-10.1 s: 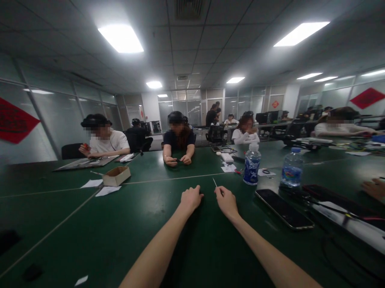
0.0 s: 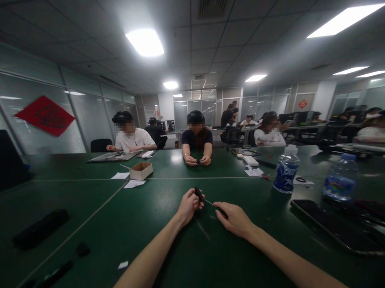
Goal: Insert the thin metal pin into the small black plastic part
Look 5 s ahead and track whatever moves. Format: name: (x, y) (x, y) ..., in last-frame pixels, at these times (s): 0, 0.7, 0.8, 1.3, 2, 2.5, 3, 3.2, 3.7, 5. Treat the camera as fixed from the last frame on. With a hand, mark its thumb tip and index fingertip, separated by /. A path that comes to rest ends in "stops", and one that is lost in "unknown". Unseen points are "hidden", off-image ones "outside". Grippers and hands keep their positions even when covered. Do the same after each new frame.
thin metal pin tool with dark handle: (211, 204) (214, 207) (214, 208) (224, 192) (214, 207) stops
small black plastic part: (199, 194) (201, 197) (202, 198) (209, 205) (201, 197) (203, 197) (203, 197) (203, 198) (203, 197) (199, 197)
left hand: (200, 199)/(201, 193) (206, 197)/(205, 198) (206, 197)/(206, 198) (213, 203)/(211, 206) (204, 200)/(205, 193) (206, 202)/(206, 194) (205, 198)/(205, 192) (205, 198)/(206, 194) (206, 197)/(205, 197) (204, 201)/(197, 191)
right hand: (219, 213)/(213, 209) (219, 214)/(214, 211) (219, 214)/(214, 211) (226, 200)/(221, 199) (219, 213)/(215, 212) stops

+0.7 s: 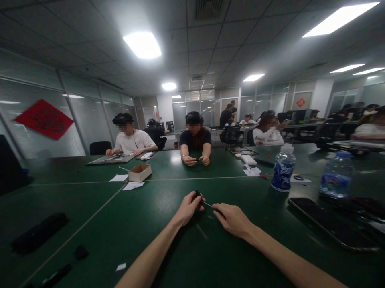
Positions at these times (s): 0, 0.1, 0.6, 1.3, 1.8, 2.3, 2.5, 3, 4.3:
thin metal pin tool with dark handle: (211, 206) (211, 206) (220, 191) (211, 206) stops
small black plastic part: (199, 196) (199, 197) (206, 203) (198, 196) (200, 196) (200, 196) (200, 197) (200, 196) (196, 197)
left hand: (202, 196)/(203, 197) (202, 196)/(203, 197) (210, 202)/(208, 204) (201, 199)/(202, 192) (203, 201)/(203, 193) (202, 196)/(202, 191) (202, 197)/(203, 192) (202, 196)/(203, 196) (201, 200)/(194, 190)
right hand: (215, 213)/(212, 210) (216, 212)/(211, 209) (222, 198)/(218, 197) (215, 211)/(212, 210) stops

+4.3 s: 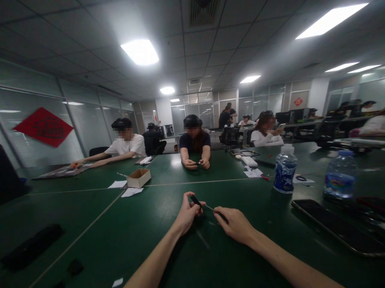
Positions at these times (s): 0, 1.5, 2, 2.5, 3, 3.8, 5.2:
left hand: (201, 205)/(194, 195) (204, 204)/(203, 199) (204, 205)/(205, 199) (203, 203)/(204, 202) (205, 204)/(206, 202) (201, 200)/(204, 197) (203, 207)/(204, 200)

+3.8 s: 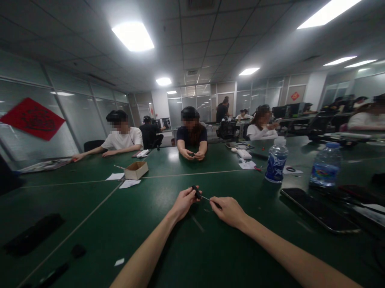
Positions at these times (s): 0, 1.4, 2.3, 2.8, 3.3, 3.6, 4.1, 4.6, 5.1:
small black plastic part: (197, 192) (196, 193) (197, 193) (196, 193) (196, 194) (202, 201) (196, 194) stops
left hand: (197, 189)/(199, 187) (199, 196)/(199, 190) (201, 197)/(200, 192) (201, 196)/(200, 193) (200, 196)/(200, 194) (205, 205)/(206, 201) (199, 196)/(198, 192) stops

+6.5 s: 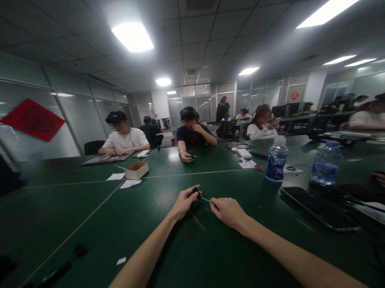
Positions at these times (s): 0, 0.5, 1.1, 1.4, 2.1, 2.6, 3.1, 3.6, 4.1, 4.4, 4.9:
thin metal pin tool with dark handle: (207, 201) (208, 200) (207, 200) (207, 202) (207, 200) (210, 192) (207, 196) stops
left hand: (200, 192)/(200, 186) (199, 191)/(200, 193) (197, 189)/(200, 191) (197, 189)/(199, 188) (199, 190)/(199, 193) (203, 194)/(202, 198) (198, 192)/(197, 190) (195, 196)/(191, 185) (198, 197)/(197, 186) (200, 196)/(199, 185) (199, 193)/(199, 190)
right hand: (212, 204)/(212, 208) (212, 203)/(211, 206) (212, 202)/(210, 205) (212, 203)/(211, 207) (212, 203)/(211, 207) (214, 196)/(212, 200) (212, 199)/(209, 203) (211, 200)/(209, 204) stops

